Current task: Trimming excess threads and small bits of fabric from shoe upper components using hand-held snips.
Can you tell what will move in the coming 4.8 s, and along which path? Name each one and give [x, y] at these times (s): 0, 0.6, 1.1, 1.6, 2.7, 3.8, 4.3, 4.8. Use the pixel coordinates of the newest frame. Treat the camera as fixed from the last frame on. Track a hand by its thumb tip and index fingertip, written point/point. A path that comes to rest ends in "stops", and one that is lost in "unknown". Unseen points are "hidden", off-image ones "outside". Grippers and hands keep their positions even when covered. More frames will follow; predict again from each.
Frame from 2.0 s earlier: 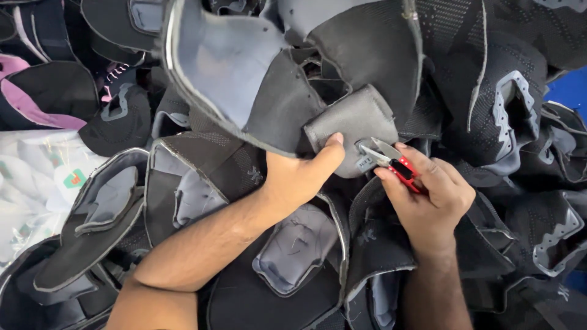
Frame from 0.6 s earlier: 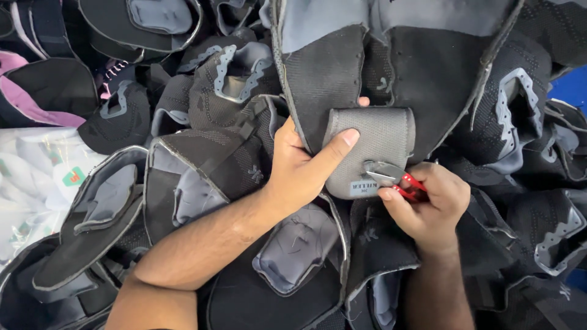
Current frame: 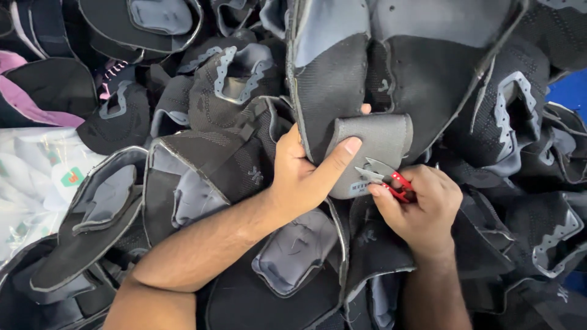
red-handled thread snips: [387, 179] [425, 171] [390, 173] [389, 175] [386, 182] [403, 177] [396, 173] [400, 172]
black knit shoe upper with grey lining: [381, 82] [372, 79] [355, 72] [365, 76] [388, 87] [311, 80] [325, 81] [322, 78]
left hand: [353, 143]/[354, 114] [345, 136]/[348, 110] [339, 135]/[338, 106] [344, 140]/[345, 111] [348, 148]/[356, 121] [347, 150]/[326, 111] [354, 152]/[340, 118] [351, 150]/[337, 113]
right hand: [368, 186]/[399, 186] [410, 181]/[416, 185] [373, 180]/[400, 181] [371, 181]/[397, 181] [369, 187]/[399, 191] [389, 181]/[411, 189] [380, 177]/[405, 187] [391, 174]/[407, 184]

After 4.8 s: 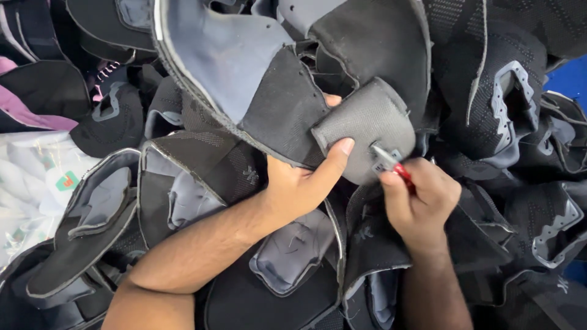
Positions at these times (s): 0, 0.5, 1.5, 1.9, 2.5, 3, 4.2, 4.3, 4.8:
red-handled thread snips: [396, 168] [388, 171] [393, 169] [430, 172] [422, 159] hidden [510, 157] [507, 156] [506, 147]
black knit shoe upper with grey lining: [312, 73] [289, 74] [278, 73] [297, 77] [332, 86] [340, 85] [401, 151] [401, 150] [408, 145]
left hand: [345, 147]/[329, 109] [339, 143]/[319, 109] [335, 144]/[315, 111] [343, 150]/[323, 114] [343, 161]/[339, 128] [342, 159]/[339, 123] [357, 197]/[378, 160] [361, 191]/[382, 171] [348, 155]/[369, 144]
right hand: [387, 170]/[404, 179] [370, 178]/[396, 181] [374, 175]/[401, 182] [427, 186]/[422, 186] [408, 166]/[420, 178] [446, 185]/[429, 186] [483, 151]/[477, 137] [480, 150]/[472, 139] [483, 147]/[468, 143]

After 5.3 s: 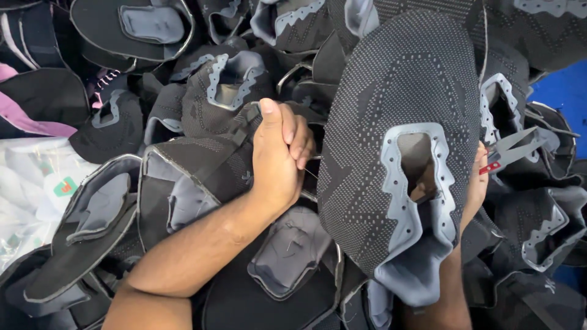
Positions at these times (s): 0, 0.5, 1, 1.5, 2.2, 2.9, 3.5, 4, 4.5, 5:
red-handled thread snips: [500, 156] [503, 156] [497, 160] [435, 212] [361, 180] [431, 171] [429, 169] [446, 166] [507, 164] [518, 170]
black knit shoe upper with grey lining: [402, 154] [406, 159] [245, 136] [369, 128] [359, 101] [350, 114] [350, 132] [459, 141] [409, 116] hidden
left hand: [262, 103]/[290, 137] [348, 205]/[375, 193] [345, 196]/[337, 181] [369, 200]/[335, 194] [354, 152]/[320, 168] [308, 161]/[290, 182] [369, 199]/[321, 196] [417, 201]/[441, 163] [301, 95]/[289, 95] outside
right hand: [476, 156]/[456, 146] [494, 146]/[467, 131] [487, 155]/[462, 157] [448, 244]/[415, 194] [345, 185]/[367, 183] [406, 163]/[420, 182] [403, 161]/[418, 181] [423, 159]/[431, 178] [489, 155]/[479, 165] [512, 163]/[488, 176]

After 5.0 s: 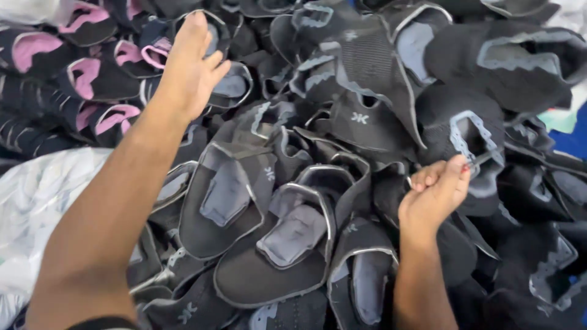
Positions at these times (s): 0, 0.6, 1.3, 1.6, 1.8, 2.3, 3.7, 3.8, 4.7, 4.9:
red-handled thread snips: [470, 166] [458, 165] [455, 154] [454, 160] [456, 164] [437, 150] [437, 138] [437, 137] hidden hidden
black knit shoe upper with grey lining: [371, 69] [371, 69] [341, 102] [331, 109] [306, 155] [350, 112] [413, 185] [413, 182] [410, 173] [406, 166]
left hand: [206, 29]/[209, 22] [442, 122]/[444, 84] [364, 100]/[339, 86] [364, 130]/[341, 111] [340, 184]/[323, 167] [347, 76]/[359, 90] [357, 187]/[362, 175] [357, 186]/[361, 173] [356, 182]/[362, 162] [356, 174]/[365, 154]
right hand: [463, 160]/[448, 174] [467, 159]/[437, 166] [461, 146]/[433, 159] [464, 150]/[437, 165] [464, 151]/[436, 167] [428, 147]/[413, 132] [445, 204]/[439, 192] [445, 206]/[441, 195] [431, 155]/[432, 156] [423, 140]/[425, 143]

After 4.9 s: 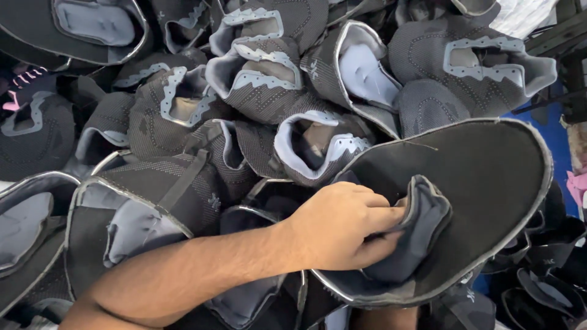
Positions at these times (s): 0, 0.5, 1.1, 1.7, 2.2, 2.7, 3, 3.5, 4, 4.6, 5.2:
red-handled thread snips: hidden [432, 160] [423, 213] [477, 229] [515, 241] [543, 249] [448, 191] [494, 303] [448, 246] [408, 196] [387, 227]
black knit shoe upper with grey lining: [431, 215] [454, 265] [319, 185] [386, 180] [524, 183] [524, 183] [503, 187] [509, 195] [381, 183] [377, 177] [376, 182]
left hand: [395, 243]/[405, 215] [395, 285]/[413, 268] [346, 210]/[372, 202] [304, 172]/[369, 196] [342, 153]/[381, 145] [364, 163]/[389, 151] [371, 168]/[385, 155] [392, 212]/[398, 152] [365, 178]/[360, 139] [359, 224]/[363, 194] [363, 208]/[342, 198]
right hand: [417, 161]/[410, 158] [406, 177]/[402, 180] [401, 206]/[383, 187] [416, 210]/[387, 183] [398, 202]/[395, 191] [540, 227]/[542, 222] [449, 184]/[445, 177] [438, 271]/[447, 253] [414, 205]/[438, 175] [369, 196]/[408, 159] [390, 234]/[390, 231]

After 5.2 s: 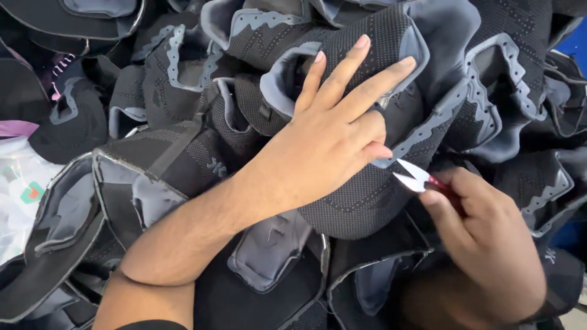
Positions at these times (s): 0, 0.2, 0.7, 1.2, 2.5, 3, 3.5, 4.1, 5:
red-handled thread snips: [427, 182] [413, 177] [406, 163] [401, 174] [433, 148] [421, 145] [560, 152] [555, 154] [557, 157]
black knit shoe upper with grey lining: [385, 128] [388, 121] [386, 119] [374, 126] [388, 135] [395, 135] [388, 136] [404, 140] [426, 118]
left hand: [387, 162]/[358, 150] [390, 162]/[362, 149] [386, 148]/[370, 134] [344, 162]/[328, 149] [385, 121]/[388, 103] [389, 119]/[395, 109] [367, 123]/[363, 101] [402, 215]/[390, 173] [354, 158]/[375, 141]
right hand: [430, 192]/[432, 188] [408, 190]/[426, 185] [406, 175]/[422, 175] [385, 187]/[411, 180] [418, 146]/[438, 161] [404, 143]/[423, 153] [561, 160]/[507, 167] [561, 153]/[510, 159] [537, 165]/[506, 147]

